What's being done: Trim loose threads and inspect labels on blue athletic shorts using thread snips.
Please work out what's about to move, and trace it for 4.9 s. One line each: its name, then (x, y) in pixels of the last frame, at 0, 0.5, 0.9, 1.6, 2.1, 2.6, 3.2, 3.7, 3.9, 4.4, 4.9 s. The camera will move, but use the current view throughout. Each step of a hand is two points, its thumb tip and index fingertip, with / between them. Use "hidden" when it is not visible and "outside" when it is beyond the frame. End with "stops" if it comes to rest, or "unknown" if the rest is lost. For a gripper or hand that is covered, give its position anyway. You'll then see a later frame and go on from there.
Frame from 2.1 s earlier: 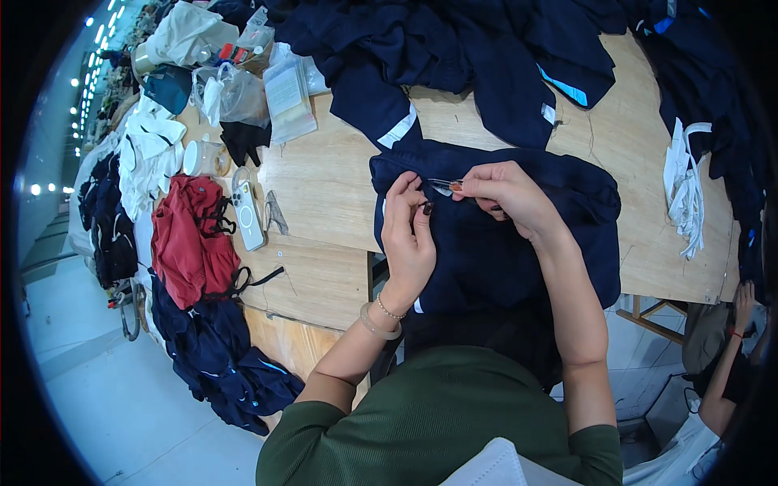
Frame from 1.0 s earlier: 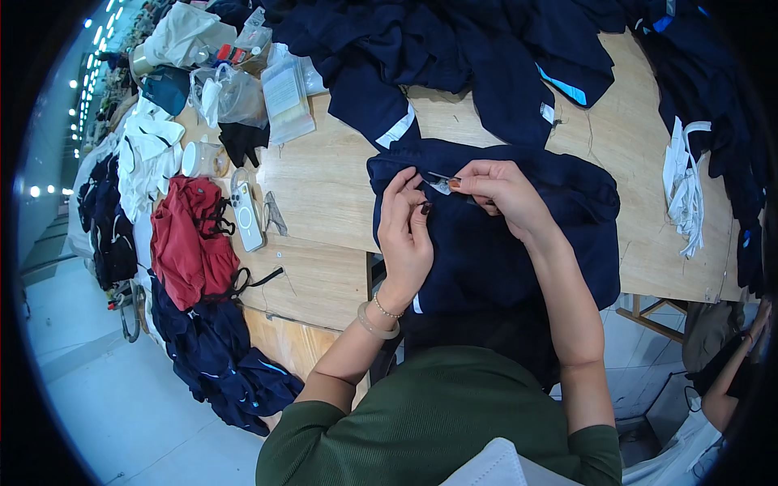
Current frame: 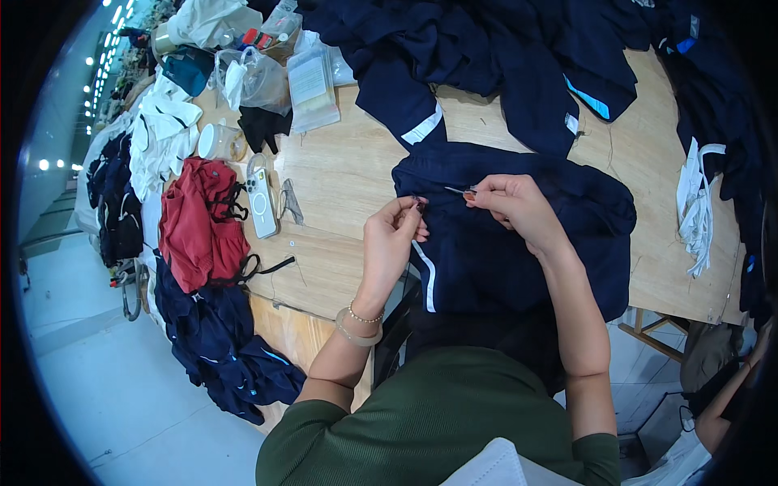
red thread snips: (466, 193) (454, 193) (459, 189) (457, 188) (455, 187) (443, 187) (448, 186) (440, 189) stops
left hand: (417, 206)/(422, 205) (429, 209)/(437, 215) (418, 206)/(418, 207) (396, 187)/(395, 185) (400, 183)/(400, 175) (396, 190)/(391, 183) (396, 189)/(397, 184) (405, 201)/(408, 197) stops
right hand: (471, 193)/(468, 202) (458, 192)/(456, 202) (462, 191)/(460, 199) (461, 188)/(461, 199) (459, 187)/(457, 198) (449, 191)/(447, 201) (452, 191)/(449, 201) (443, 190)/(442, 202) stops

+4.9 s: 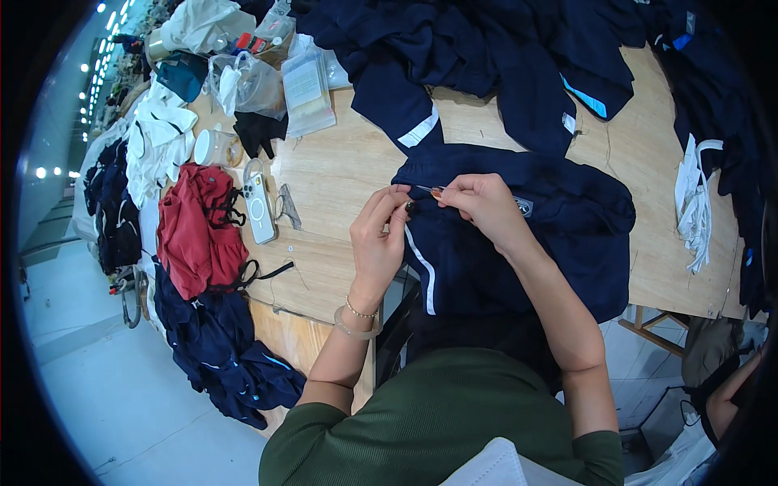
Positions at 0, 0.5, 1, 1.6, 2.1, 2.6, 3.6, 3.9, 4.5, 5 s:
red thread snips: (435, 191) (495, 144) (488, 162) (513, 144) (456, 162) (482, 135) (469, 134) (491, 140) (478, 154) (509, 125)
left hand: (402, 204)/(407, 199) (415, 270)/(416, 267) (457, 193)/(453, 162) (463, 181)/(455, 165) (456, 175)/(453, 159) (454, 170)/(454, 163) (452, 156)/(451, 146) (442, 150)/(441, 149) (439, 150)/(437, 151) (303, 152)/(317, 147)
right hand: (437, 192)/(437, 202) (494, 151)/(486, 160) (498, 181)/(497, 157) (501, 151)/(505, 154) (464, 159)/(461, 149) (469, 143)/(466, 125) (463, 145)/(469, 140) (489, 145)/(494, 141) (478, 160)/(488, 154) (499, 136)/(506, 129)

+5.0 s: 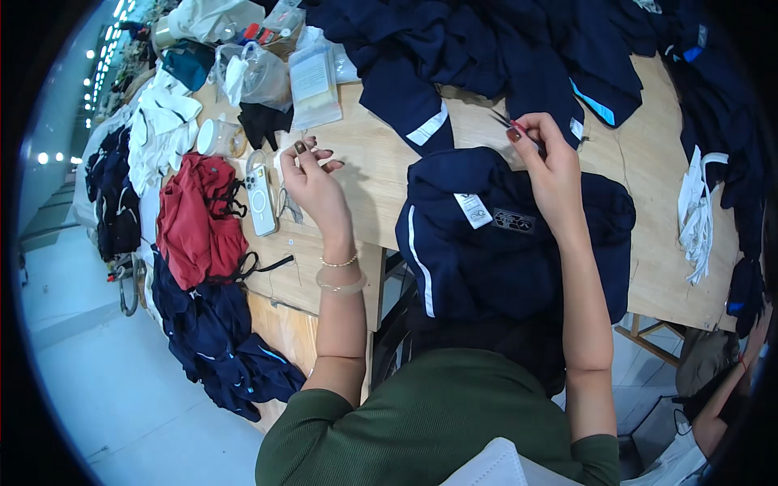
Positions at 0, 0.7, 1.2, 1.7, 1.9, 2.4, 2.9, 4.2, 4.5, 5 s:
red thread snips: (515, 128) (511, 148) (511, 144) (465, 188) (460, 202) (455, 199) (452, 194) (631, 195) (611, 184) (571, 199)
left hand: (307, 146)/(321, 141) (441, 204)/(428, 202) (421, 197)/(422, 195) (441, 213)/(444, 211) (444, 218)/(445, 213) (442, 216)/(444, 214) (441, 213)/(443, 211) (508, 170)/(511, 142) (505, 162)/(511, 147) (491, 187)/(503, 173)
right hand: (505, 138)/(512, 131) (515, 155)/(513, 141) (510, 155)/(513, 142) (472, 189)/(485, 193) (463, 203)/(477, 211) (459, 198)/(467, 211) (457, 194)/(463, 207) (632, 201)/(626, 196) (598, 188)/(608, 172) (578, 200)/(573, 180)

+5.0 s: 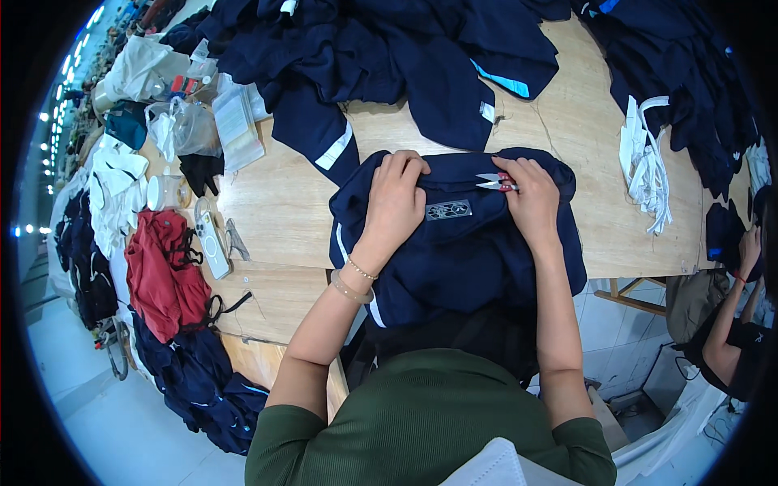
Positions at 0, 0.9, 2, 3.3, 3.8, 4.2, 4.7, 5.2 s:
red thread snips: (500, 182) (503, 153) (469, 186) (475, 191) (442, 189) (456, 172) (453, 183) (439, 181)
left hand: (415, 189)/(422, 173) (434, 160)/(433, 160) (444, 174)/(443, 169) (413, 183)/(413, 176) (414, 183)/(412, 175) (405, 178)/(406, 169) (412, 181)/(411, 175) (412, 183)/(408, 181)
right hand: (508, 181)/(497, 163) (492, 166)/(505, 156) (470, 190)/(481, 189) (472, 194)/(486, 193) (441, 192)/(450, 187) (452, 178)/(465, 174) (451, 188)/(461, 184) (438, 186)/(448, 180)

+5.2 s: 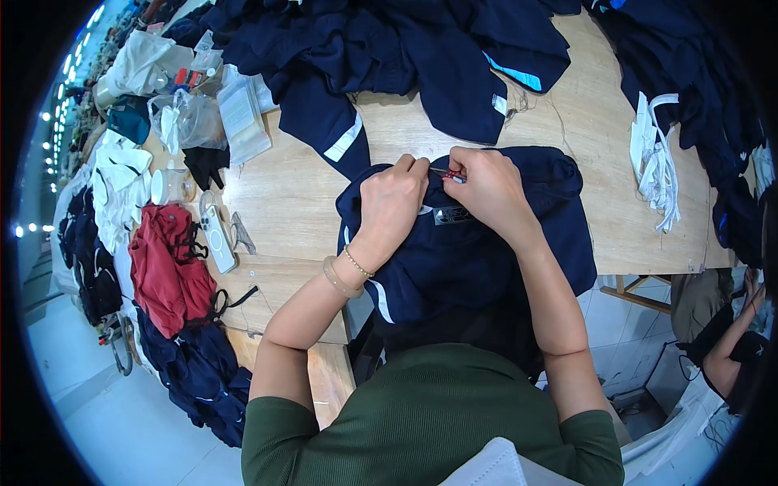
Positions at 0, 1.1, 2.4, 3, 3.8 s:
red thread snips: (451, 174) (489, 164) (539, 148) (579, 152) (570, 160)
left hand: (424, 175)/(420, 173) (434, 169)/(433, 166) (305, 133)/(289, 119) (498, 187)/(500, 176) (505, 174)/(508, 174)
right hand: (450, 179)/(460, 173) (483, 170)/(491, 164) (535, 152)/(535, 141) (581, 158)/(574, 143) (567, 173)/(566, 159)

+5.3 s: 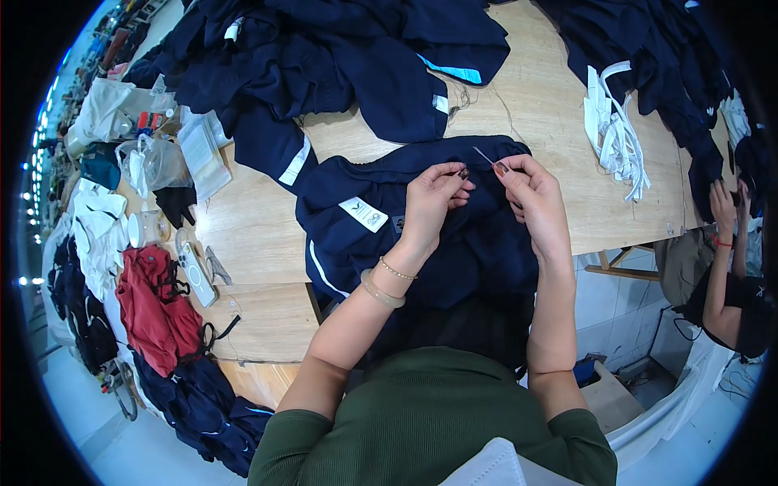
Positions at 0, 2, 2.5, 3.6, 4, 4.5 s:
red thread snips: (494, 164) (475, 169) (477, 165) (585, 161) (537, 158) (548, 153)
left hand: (460, 172)/(464, 170) (458, 173)/(470, 173) (458, 172)/(470, 171) (510, 306)/(518, 293) (378, 207)/(380, 204) (394, 201)/(386, 187)
right hand: (499, 168)/(495, 171) (481, 166)/(486, 177) (484, 165)/(488, 176) (566, 157)/(561, 154) (518, 158)/(528, 148) (532, 151)/(535, 153)

